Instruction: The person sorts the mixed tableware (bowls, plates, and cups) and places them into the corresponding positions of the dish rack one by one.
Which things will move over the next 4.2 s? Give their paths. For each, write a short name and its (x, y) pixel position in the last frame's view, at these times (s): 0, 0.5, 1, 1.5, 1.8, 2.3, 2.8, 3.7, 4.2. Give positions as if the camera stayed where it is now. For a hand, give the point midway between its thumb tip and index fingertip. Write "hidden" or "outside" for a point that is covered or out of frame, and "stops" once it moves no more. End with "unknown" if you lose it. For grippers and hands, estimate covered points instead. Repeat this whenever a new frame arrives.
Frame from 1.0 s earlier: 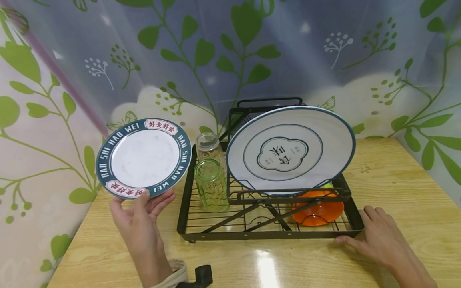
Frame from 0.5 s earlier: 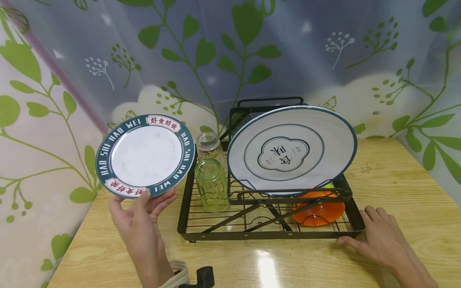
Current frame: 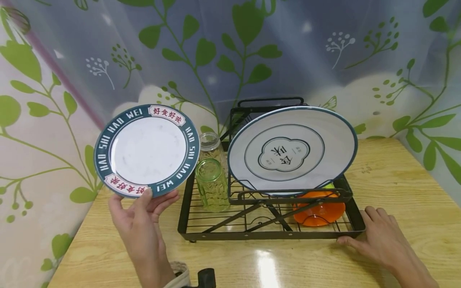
white plate with teal lettered rim: (147, 150) (151, 139) (156, 136) (155, 129) (175, 128) (227, 138) (262, 149) (290, 165) (293, 169)
left hand: (144, 182) (150, 179) (156, 177) (158, 175) (170, 174) (197, 171) (216, 174) (236, 174) (240, 172)

